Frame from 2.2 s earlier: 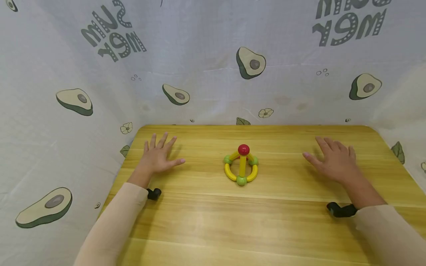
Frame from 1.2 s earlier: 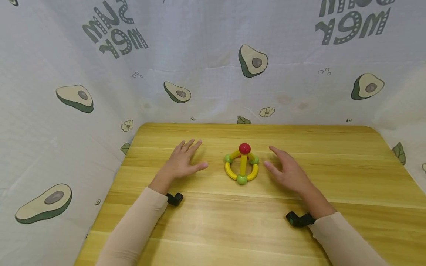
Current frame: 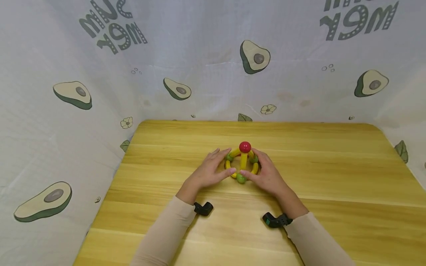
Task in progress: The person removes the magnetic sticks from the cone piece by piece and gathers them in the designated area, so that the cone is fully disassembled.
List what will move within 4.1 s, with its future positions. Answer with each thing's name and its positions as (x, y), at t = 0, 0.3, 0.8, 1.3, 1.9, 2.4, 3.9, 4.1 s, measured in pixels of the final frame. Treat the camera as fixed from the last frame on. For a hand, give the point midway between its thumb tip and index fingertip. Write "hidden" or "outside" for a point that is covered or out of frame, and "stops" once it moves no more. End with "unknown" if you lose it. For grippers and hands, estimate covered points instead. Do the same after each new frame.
red magnetic ball: (245, 147) (246, 151) (245, 156) (238, 162) (239, 162) (237, 159) (197, 153) (196, 154)
straight yellow magnetic stick: (251, 154) (252, 157) hidden hidden (246, 166) stops
straight yellow magnetic stick: (236, 153) (237, 157) (235, 161) hidden hidden hidden (231, 167) (231, 167)
straight yellow magnetic stick: (244, 162) (245, 166) (245, 170) (240, 177) stops
green magnetic ball: (242, 178) (244, 183) (244, 187) (240, 193) stops
ring base of curved magnetic sticks and green balls: (242, 166) (242, 169) (242, 174) (239, 179) stops
left hand: (241, 159) (243, 161) (245, 161) (250, 163) (249, 164) (248, 161) (205, 153) (205, 154)
right hand: (254, 161) (252, 163) (250, 168) (244, 176) stops

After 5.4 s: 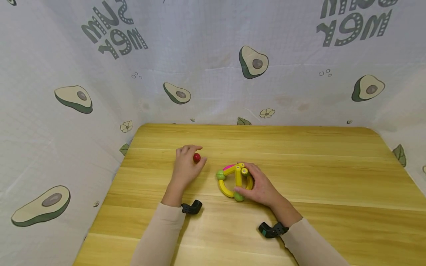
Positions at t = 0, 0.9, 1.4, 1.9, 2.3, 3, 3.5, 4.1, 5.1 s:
straight yellow magnetic stick: (245, 171) (245, 171) (246, 172) (246, 172) (248, 170) (255, 166) (257, 166) (253, 170) (249, 165)
straight yellow magnetic stick: (230, 170) (230, 170) (232, 171) (228, 170) (220, 167) (216, 167) (217, 174) (216, 172) (208, 167)
straight yellow magnetic stick: (239, 177) (239, 177) (240, 181) (240, 181) (241, 179) (247, 176) (251, 176) (247, 179) (239, 182)
green magnetic ball: (239, 197) (239, 197) (241, 198) (241, 198) (242, 196) (248, 192) (253, 193) (248, 195) (238, 194)
ring base of curved magnetic sticks and green balls: (236, 182) (236, 182) (238, 183) (238, 183) (238, 181) (244, 178) (247, 179) (243, 181) (238, 179)
left hand: (212, 154) (241, 171) (243, 173) (237, 175) (232, 173) (221, 168) (226, 174) (233, 172) (248, 185)
right hand: (244, 177) (249, 171) (249, 172) (249, 173) (251, 171) (257, 168) (258, 166) (256, 169) (255, 169)

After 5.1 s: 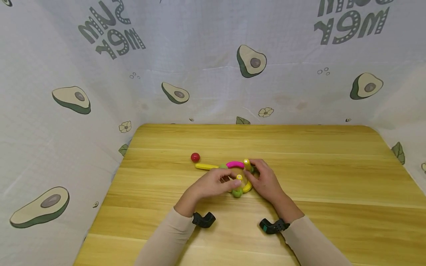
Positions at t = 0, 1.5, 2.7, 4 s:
straight yellow magnetic stick: (248, 164) (247, 162) (231, 167) (195, 167)
straight yellow magnetic stick: (207, 167) hidden (213, 185) (207, 184)
straight yellow magnetic stick: (238, 182) (254, 219) (252, 221) (254, 219)
green magnetic ball: (237, 193) (247, 197) stops
left hand: (247, 185) (247, 179) (233, 167) (195, 169)

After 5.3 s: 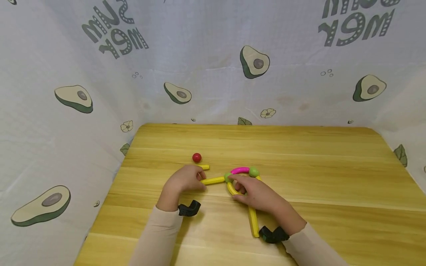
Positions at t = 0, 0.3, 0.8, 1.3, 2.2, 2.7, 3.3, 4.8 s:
straight yellow magnetic stick: (212, 181) (226, 178) (230, 178) (226, 181) (198, 177) (198, 174) stops
straight yellow magnetic stick: (254, 221) (264, 218) (262, 217) (264, 214) (264, 213) (264, 213) (264, 213) (238, 191)
green magnetic ball: hidden hidden (262, 198) (266, 196) (266, 195) (266, 195) (266, 195) (252, 185)
ring base of curved magnetic sticks and green balls: (244, 183) (257, 182) (261, 182) (264, 180) (265, 180) (265, 180) (265, 180) (263, 177)
left hand: (213, 185) (226, 184) (231, 182) (226, 183) (198, 179) (196, 176) (196, 176) (237, 192)
right hand: (238, 189) (249, 181) (253, 174) (257, 172) (259, 171) (259, 171) (259, 171) (260, 187)

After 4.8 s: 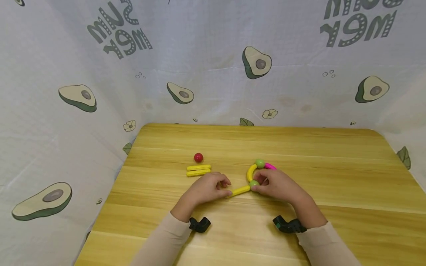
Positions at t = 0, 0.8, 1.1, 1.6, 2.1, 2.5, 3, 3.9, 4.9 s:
straight yellow magnetic stick: (239, 191) (236, 183) (236, 182) (235, 183) (215, 177) (200, 179) stops
ring base of curved magnetic sticks and green balls: (264, 177) (270, 185) (270, 185) (270, 184) (271, 184) (271, 185) (271, 185) (271, 185) (268, 190)
left hand: (238, 191) (237, 184) (237, 183) (236, 184) (217, 177) (200, 182) (192, 180) (193, 178) (226, 176)
right hand: (261, 187) (259, 182) (258, 183) (258, 183) (260, 182) (259, 185) (259, 183) (259, 183) (272, 173)

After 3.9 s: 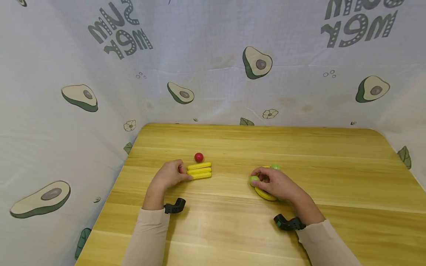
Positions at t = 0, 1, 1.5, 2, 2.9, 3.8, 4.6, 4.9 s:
green magnetic ball: (254, 180) (251, 184) (237, 182) (234, 189) (234, 190) (191, 153) (188, 157) (187, 158)
ring base of curved magnetic sticks and green balls: (271, 183) (268, 188) (251, 193) (248, 200) stops
left hand: (194, 177) (227, 175) (244, 184) (245, 190) (244, 192) (200, 153) (195, 157) (195, 156)
right hand: (260, 182) (273, 172) (262, 182) (253, 187) (256, 183) stops

